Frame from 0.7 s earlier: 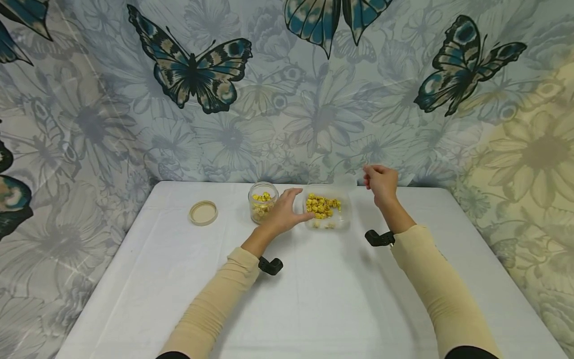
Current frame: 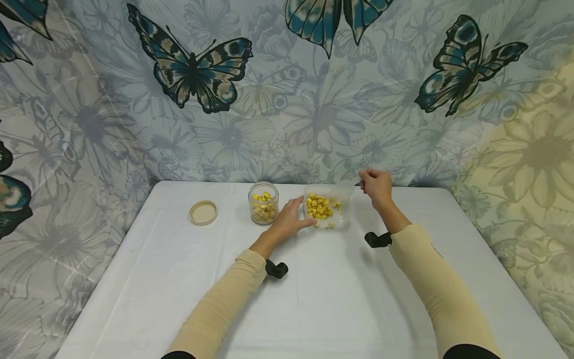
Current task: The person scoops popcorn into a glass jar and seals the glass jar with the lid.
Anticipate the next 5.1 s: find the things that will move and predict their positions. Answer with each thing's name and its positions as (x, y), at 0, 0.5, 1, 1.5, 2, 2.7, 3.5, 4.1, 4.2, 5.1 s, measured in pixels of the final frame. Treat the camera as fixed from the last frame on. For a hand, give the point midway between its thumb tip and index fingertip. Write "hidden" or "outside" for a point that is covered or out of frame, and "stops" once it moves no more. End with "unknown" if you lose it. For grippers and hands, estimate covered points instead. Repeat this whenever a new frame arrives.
translucent plastic scoop: (342, 195) (334, 199) stops
right hand: (369, 171) (365, 178) (358, 189) (358, 198) (360, 199) (357, 191) (362, 195) stops

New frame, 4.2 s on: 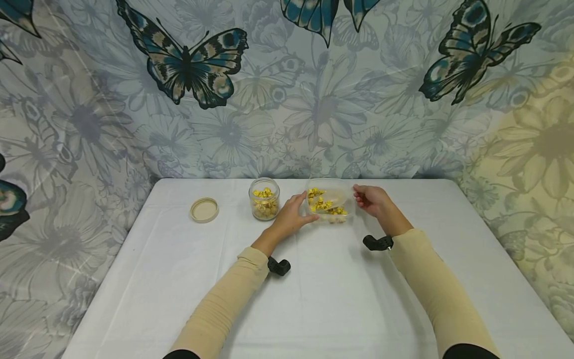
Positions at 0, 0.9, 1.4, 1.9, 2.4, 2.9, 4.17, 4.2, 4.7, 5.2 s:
translucent plastic scoop: (330, 197) (333, 197) (334, 198) (334, 197) (333, 194) (334, 190) (318, 173) (317, 173) (304, 174) (297, 176)
left hand: (321, 203) (321, 203) (321, 203) (321, 203) (321, 204) (319, 202) (298, 181) (297, 181) (275, 182) (269, 189)
right hand: (362, 188) (363, 190) (365, 189) (366, 188) (369, 184) (368, 179) (355, 161) (354, 161) (341, 163) (332, 166)

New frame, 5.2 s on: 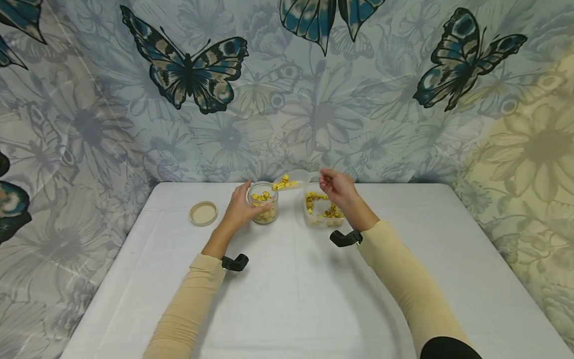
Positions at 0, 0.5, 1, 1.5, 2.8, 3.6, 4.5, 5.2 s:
translucent plastic scoop: (295, 179) (291, 176) (289, 174) (291, 176) (295, 176) (311, 181) (330, 196) (330, 205)
right hand: (330, 169) (323, 164) (317, 157) (320, 158) (328, 163) (344, 170) (363, 185) (365, 194)

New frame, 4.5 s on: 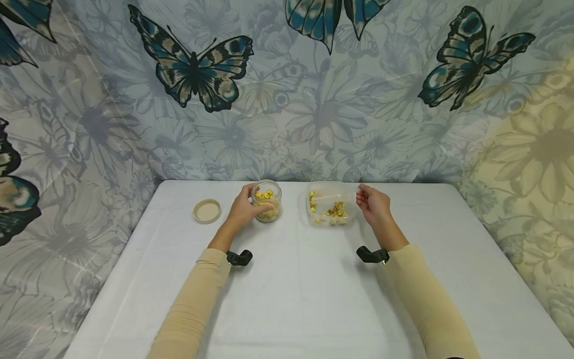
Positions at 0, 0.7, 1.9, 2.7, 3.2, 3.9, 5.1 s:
right hand: (367, 184) (369, 193) (381, 192) (361, 180) (348, 179) (322, 180) (285, 192)

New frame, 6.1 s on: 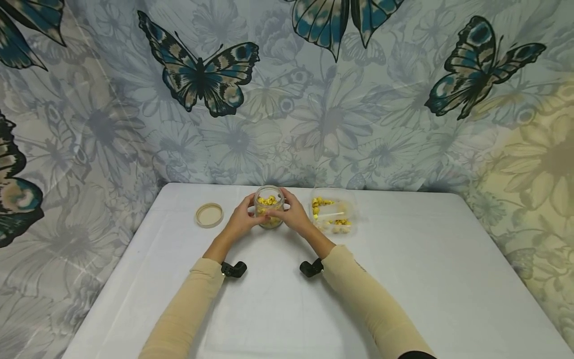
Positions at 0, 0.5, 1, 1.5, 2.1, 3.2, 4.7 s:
left hand: (271, 204) (272, 205) (265, 204) (253, 203) (230, 203) (215, 214) (218, 211)

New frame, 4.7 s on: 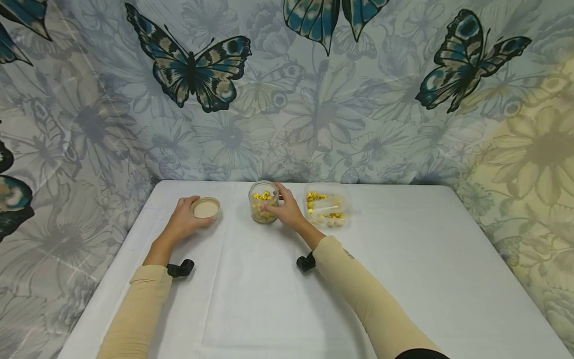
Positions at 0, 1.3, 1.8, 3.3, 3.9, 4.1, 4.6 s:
round beige jar lid: (205, 208) (232, 198) (233, 195) (263, 186) stops
left hand: (212, 207) (240, 198) (242, 194) (275, 186) stops

